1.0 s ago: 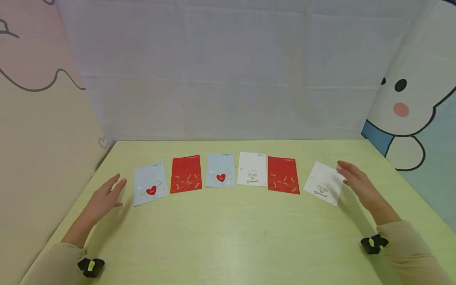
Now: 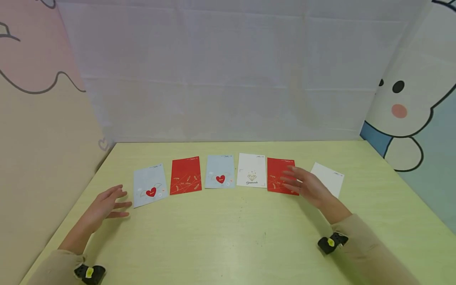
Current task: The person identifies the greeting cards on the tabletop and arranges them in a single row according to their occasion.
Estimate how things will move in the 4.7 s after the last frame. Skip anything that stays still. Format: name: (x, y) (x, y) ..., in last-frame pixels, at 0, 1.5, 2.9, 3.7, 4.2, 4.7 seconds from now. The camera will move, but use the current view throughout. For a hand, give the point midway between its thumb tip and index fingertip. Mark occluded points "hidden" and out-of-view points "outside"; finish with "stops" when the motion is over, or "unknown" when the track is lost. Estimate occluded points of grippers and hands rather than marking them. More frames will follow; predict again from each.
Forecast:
light blue card with red heart: (150, 185) (150, 185) (150, 185) (147, 184) (154, 181) (161, 189)
left hand: (121, 189) (125, 190) (126, 191) (129, 190) (135, 189) (141, 196)
right hand: (288, 169) (198, 174) (165, 187) (164, 187) (169, 187) (176, 192)

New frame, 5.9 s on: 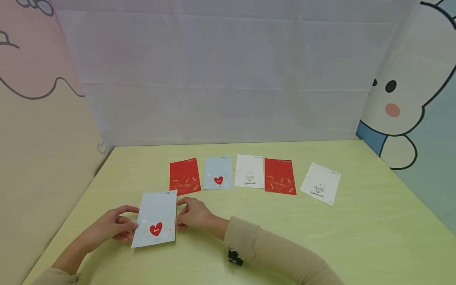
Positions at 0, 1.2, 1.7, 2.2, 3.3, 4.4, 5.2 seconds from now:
light blue card with red heart: (156, 219) (149, 228) stops
left hand: (138, 220) (133, 226) (134, 225) (137, 206) (180, 193) (200, 174) (205, 169)
right hand: (174, 214) (165, 226) (164, 227) (174, 211) (217, 174) (236, 166) (235, 167)

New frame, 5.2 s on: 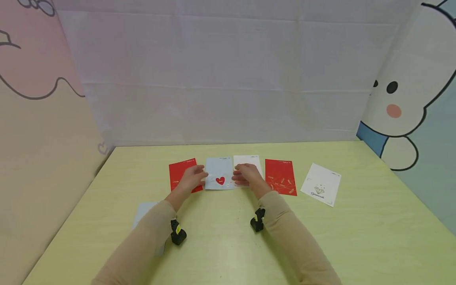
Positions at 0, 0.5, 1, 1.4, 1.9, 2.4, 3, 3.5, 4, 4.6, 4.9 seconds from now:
light blue card with red heart: (219, 173) (220, 172) (218, 170) (214, 174) (209, 181) (204, 192) (195, 210) (188, 223) (186, 225) stops
left hand: (205, 170) (206, 170) (202, 168) (199, 172) (193, 181) (187, 190) (178, 206) (172, 218) stops
right hand: (235, 167) (234, 168) (231, 169) (229, 170) (224, 175) (220, 184) (211, 200) (206, 212) (203, 215) stops

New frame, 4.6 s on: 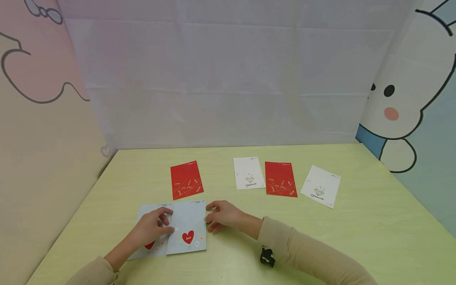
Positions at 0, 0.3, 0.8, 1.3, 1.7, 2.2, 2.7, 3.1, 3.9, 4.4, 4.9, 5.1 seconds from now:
left hand: (173, 223) (173, 219) (173, 219) (173, 214) (171, 201) (167, 185) (164, 179) (165, 178) (166, 178) (172, 179) (174, 178) (175, 177)
right hand: (203, 215) (203, 215) (202, 215) (204, 209) (211, 191) (218, 177) (216, 170) (211, 171) (206, 174) (205, 175) stops

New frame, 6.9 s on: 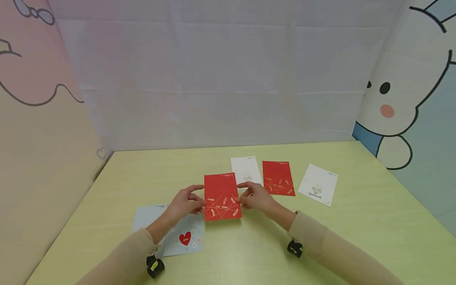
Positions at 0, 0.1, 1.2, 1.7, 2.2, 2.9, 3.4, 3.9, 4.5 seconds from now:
red card with gold pattern: (222, 196) (223, 198) (230, 219) (231, 222) stops
left hand: (204, 194) (205, 196) (214, 215) (213, 218) (213, 218) (217, 199) (224, 189) (229, 183) (245, 177)
right hand: (236, 193) (237, 195) (246, 214) (244, 216) (244, 217) (260, 195) (279, 181) (294, 172) (300, 170)

